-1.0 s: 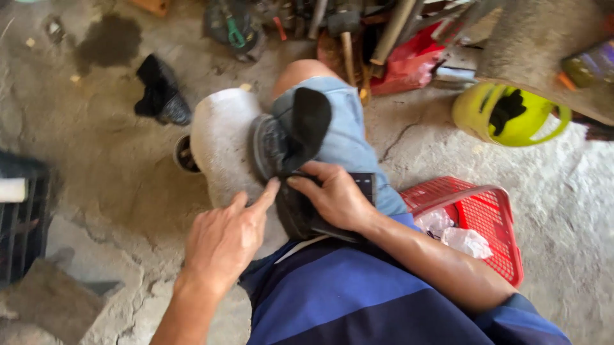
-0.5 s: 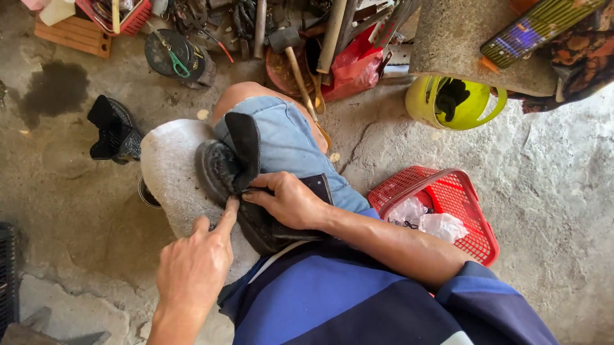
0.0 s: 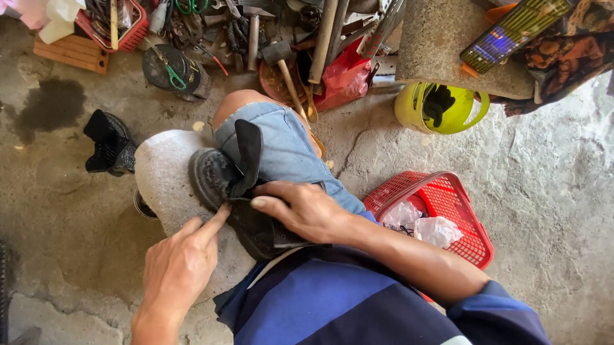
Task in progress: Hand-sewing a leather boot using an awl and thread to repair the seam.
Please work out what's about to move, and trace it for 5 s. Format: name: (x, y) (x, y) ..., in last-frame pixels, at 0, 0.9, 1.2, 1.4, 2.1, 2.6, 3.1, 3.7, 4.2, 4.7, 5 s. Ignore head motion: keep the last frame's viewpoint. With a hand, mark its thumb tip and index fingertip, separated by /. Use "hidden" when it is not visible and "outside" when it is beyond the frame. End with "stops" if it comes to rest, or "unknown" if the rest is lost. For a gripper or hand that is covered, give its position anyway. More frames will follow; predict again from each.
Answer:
black leather boot: (242, 199) (238, 204) (247, 201) (248, 201) (246, 202) (249, 197) (250, 198) (229, 207) (243, 203) (250, 200) (251, 201)
sewing awl: hidden hidden hidden hidden hidden (224, 211) (144, 259) (191, 252) (203, 253) (215, 254) (215, 263)
thin dark thread: hidden hidden hidden hidden hidden hidden (200, 223) (209, 221) (229, 225) (216, 228) (222, 228)
left hand: (212, 234)/(229, 205) (207, 236)/(225, 208) (210, 233)/(228, 206) (208, 234)/(227, 207) (208, 232)/(224, 208) (218, 220)/(216, 214) (180, 247)/(142, 278) (213, 235)/(206, 229) (238, 245)/(230, 272) (230, 235)/(220, 254) (234, 232)/(225, 238)
right hand: (259, 201)/(260, 197) (278, 213)/(278, 212) (277, 194)/(271, 194) (262, 197)/(254, 196) (248, 203)/(240, 194) (265, 205)/(248, 196) (267, 205)/(254, 200) (258, 212)/(252, 197) (247, 188)/(256, 195) (251, 188)/(265, 207) (243, 185)/(259, 204)

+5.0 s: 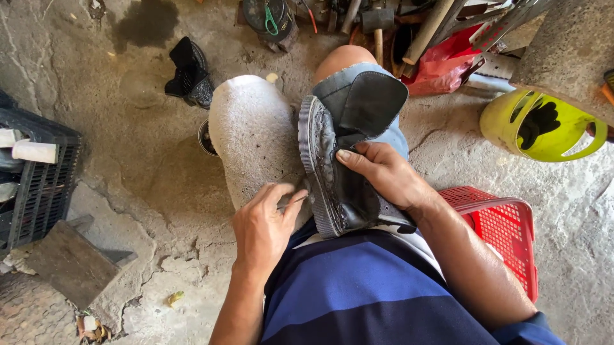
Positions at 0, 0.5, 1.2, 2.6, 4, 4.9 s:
black leather boot: (342, 168) (342, 168) (343, 161) (326, 157) (319, 151) (324, 155)
sewing awl: (280, 217) (283, 235) hidden (236, 209) (307, 203) (292, 179)
thin dark thread: (295, 185) (313, 188) hidden (290, 164) hidden hidden
left hand: (303, 193)/(292, 196) (312, 219)/(316, 205) (335, 207)/(351, 183) (262, 205)/(265, 209) (304, 178)/(308, 173) (278, 210)/(280, 182)
right hand: (329, 150)/(337, 174) (328, 149)/(335, 174) (333, 152)/(338, 173) (434, 160)/(444, 158) (343, 178)/(330, 182) (323, 167)/(327, 165)

